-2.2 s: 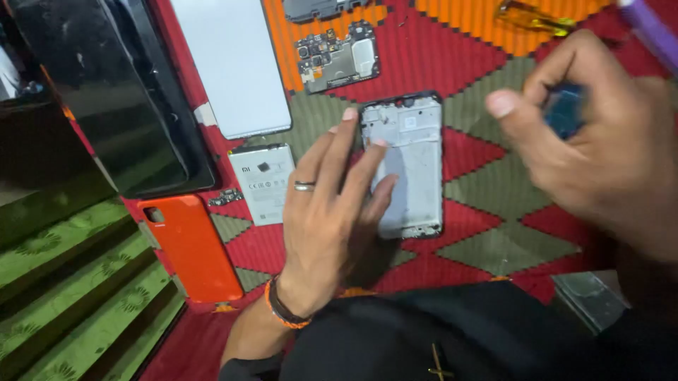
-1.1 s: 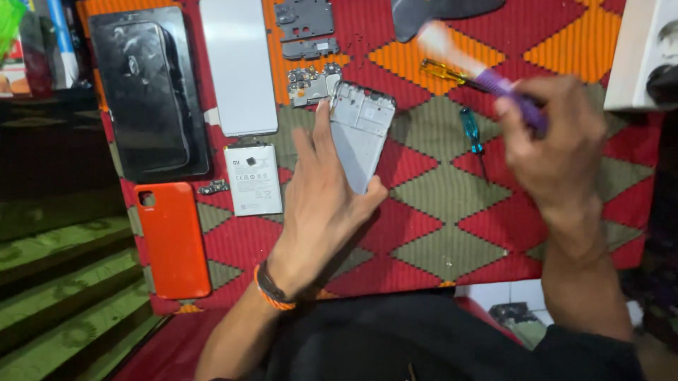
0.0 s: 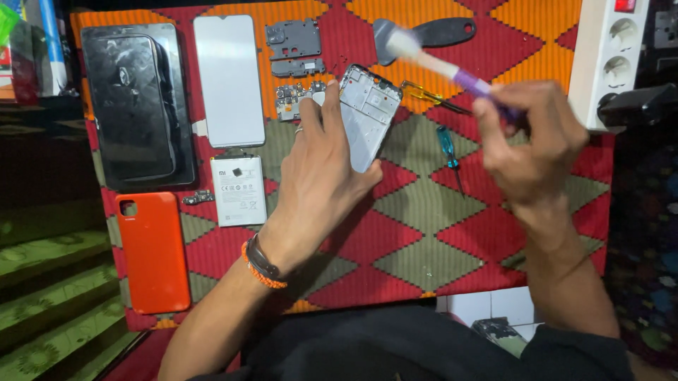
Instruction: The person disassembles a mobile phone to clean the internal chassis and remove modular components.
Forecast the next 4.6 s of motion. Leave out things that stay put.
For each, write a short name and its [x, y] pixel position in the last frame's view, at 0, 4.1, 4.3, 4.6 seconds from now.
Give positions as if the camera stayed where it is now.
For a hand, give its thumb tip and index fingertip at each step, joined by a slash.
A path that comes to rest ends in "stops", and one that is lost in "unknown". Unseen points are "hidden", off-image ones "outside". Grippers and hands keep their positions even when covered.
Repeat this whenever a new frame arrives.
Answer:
silver phone chassis: [363, 120] [348, 194] [343, 186] [343, 188]
blue-handled screwdriver: [449, 156] [513, 145] [489, 145] [432, 144]
left hand: [375, 168]/[330, 83] [345, 253]/[333, 151] [352, 244]/[325, 145] [343, 210]/[317, 136]
right hand: [482, 95]/[501, 99] [523, 175]/[517, 181] unknown

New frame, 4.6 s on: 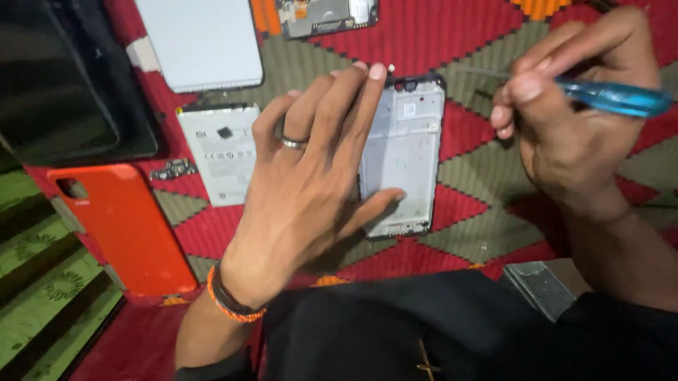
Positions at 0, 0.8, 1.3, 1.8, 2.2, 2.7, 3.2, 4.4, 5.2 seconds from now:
silver phone chassis: [403, 157] [412, 141] [405, 153] [405, 153] [398, 152] [401, 145] [401, 145] [403, 147] [401, 151]
blue-handled screwdriver: [577, 91] [536, 122] [571, 98] [507, 124] [436, 170] [432, 159] [440, 166] [454, 129] [467, 88]
left hand: [402, 193]/[370, 76] [408, 167]/[376, 66] [397, 173]/[362, 65] [347, 141]/[340, 119] [359, 156]/[338, 117] [357, 149]/[340, 104] [356, 149]/[341, 103] [356, 152]/[343, 110] [359, 160]/[344, 103]
right hand: [544, 59]/[555, 65] [479, 122]/[499, 103] [520, 93]/[526, 91] [482, 116]/[501, 98] [408, 166]/[415, 158] [409, 163]/[410, 152] [412, 167]/[413, 154] [418, 136]/[423, 128] [416, 83]/[421, 90]

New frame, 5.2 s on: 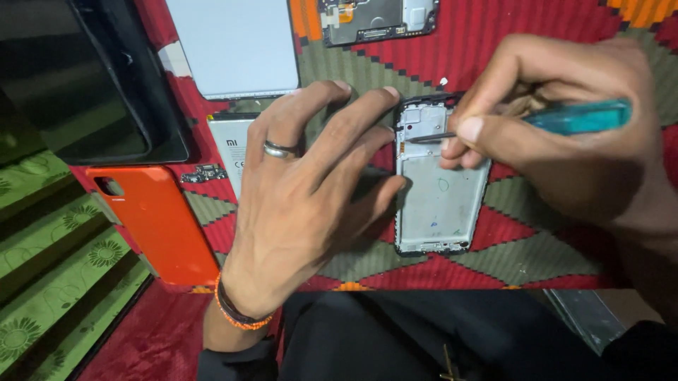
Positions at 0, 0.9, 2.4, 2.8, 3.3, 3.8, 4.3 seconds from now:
silver phone chassis: [440, 176] [454, 178] [465, 198] stops
blue-handled screwdriver: [530, 123] [588, 144] [584, 207] [585, 198] [595, 186] [596, 186] [637, 153]
left hand: [394, 188]/[384, 131] [405, 194]/[394, 184] [463, 203]/[467, 133] [471, 198]/[476, 127] [471, 198]/[469, 126] stops
right hand: [468, 111]/[473, 118] [506, 134]/[561, 127] [509, 177]/[563, 168] [505, 167]/[563, 154] [513, 168]/[570, 147] [516, 166]/[568, 142] [543, 146]/[583, 136]

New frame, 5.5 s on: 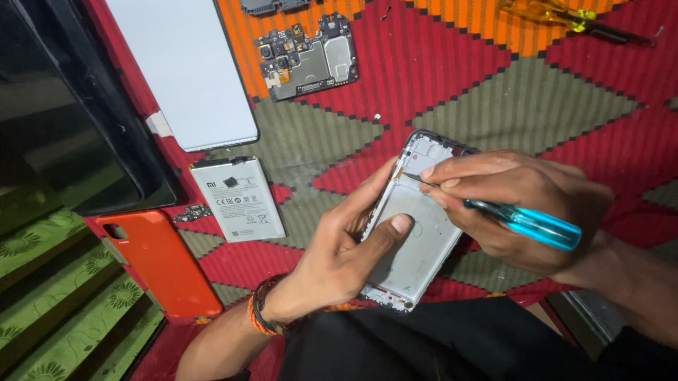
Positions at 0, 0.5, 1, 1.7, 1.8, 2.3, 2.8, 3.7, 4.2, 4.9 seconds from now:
silver phone chassis: [413, 220] [416, 222] [434, 248] [408, 269] [400, 267] [334, 246] [350, 247] [343, 223] [386, 225] [412, 225]
blue-handled screwdriver: [496, 211] [498, 213] [577, 211] [628, 172] [612, 176] [576, 223] [545, 263] [506, 308] [546, 281] [511, 244]
left hand: [405, 224]/[401, 159] [405, 227]/[403, 162] [408, 251]/[417, 183] [317, 271]/[397, 176] [388, 301]/[409, 173] [387, 321]/[394, 202] [393, 334]/[392, 198] [368, 243]/[375, 238] [399, 220]/[403, 215] [405, 214]/[412, 203]
right hand: [444, 200]/[443, 186] [447, 205]/[437, 188] [521, 215]/[499, 173] [525, 194]/[590, 168] [519, 197]/[580, 175] [526, 219]/[506, 201] [489, 239]/[479, 232] [451, 290]/[454, 264] [490, 276]/[516, 247] [492, 240]/[505, 234]

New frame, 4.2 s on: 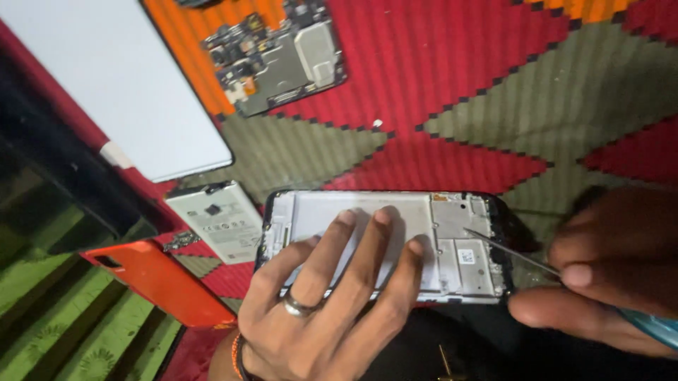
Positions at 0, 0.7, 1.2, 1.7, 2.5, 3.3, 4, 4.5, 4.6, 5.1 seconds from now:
silver phone chassis: [387, 247] [419, 236] [413, 240] [413, 239] [406, 240] [401, 238] [400, 241] [400, 242] [400, 243] [397, 238]
blue-handled screwdriver: [593, 296] [546, 245] [553, 240] [552, 246] [556, 222] [555, 240] [540, 225] [562, 206] [557, 192] [550, 192]
left hand: [403, 238]/[408, 235] [411, 220]/[419, 208] [402, 213]/[409, 207] [403, 216]/[410, 208] [403, 216]/[402, 209] [395, 214]/[399, 208] [398, 216]/[403, 210] [402, 215]/[402, 212] [402, 216]/[403, 212] [395, 211]/[400, 208]
right hand: [517, 281]/[555, 255] [520, 237]/[539, 236] [489, 241]/[517, 225] [508, 250]/[518, 231] [494, 219]/[519, 211] [502, 244]/[513, 216] [504, 245]/[508, 221] [499, 222]/[482, 197] [509, 215]/[510, 186] [489, 206]/[495, 187]

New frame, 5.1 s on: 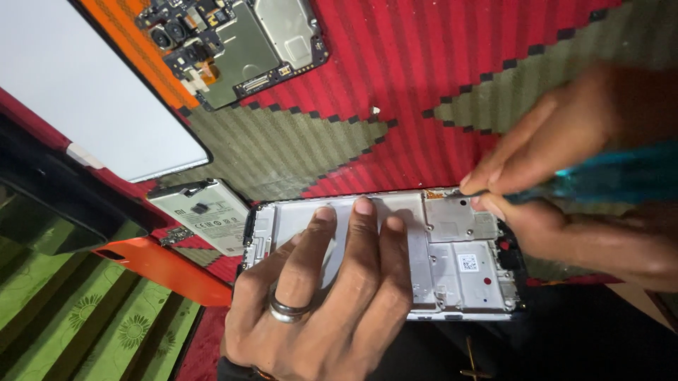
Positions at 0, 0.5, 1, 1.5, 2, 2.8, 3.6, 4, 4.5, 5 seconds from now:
silver phone chassis: [385, 255] [377, 248] [375, 248] [377, 249] [378, 249] [375, 252] [375, 255] [365, 244] [367, 249] [367, 252]
blue-handled screwdriver: [572, 185] [576, 236] [531, 228] [529, 227] [592, 202] [584, 248] [559, 250] [587, 249] [579, 240] [582, 234]
left hand: [381, 221]/[386, 220] [373, 220]/[380, 212] [371, 229]/[381, 213] [371, 227]/[384, 212] [373, 218]/[381, 215] [373, 234]/[384, 217] [377, 242]/[385, 222] [363, 236]/[383, 221] [360, 239]/[379, 213] [357, 238]/[378, 212]
right hand: [497, 200]/[503, 181] [516, 230]/[521, 209] [521, 249]/[517, 234] [508, 251]/[511, 235] [535, 222]/[519, 197] [519, 239]/[526, 222] [543, 253]/[515, 230] [534, 259]/[550, 226] [527, 257]/[538, 222] [501, 240]/[523, 205]

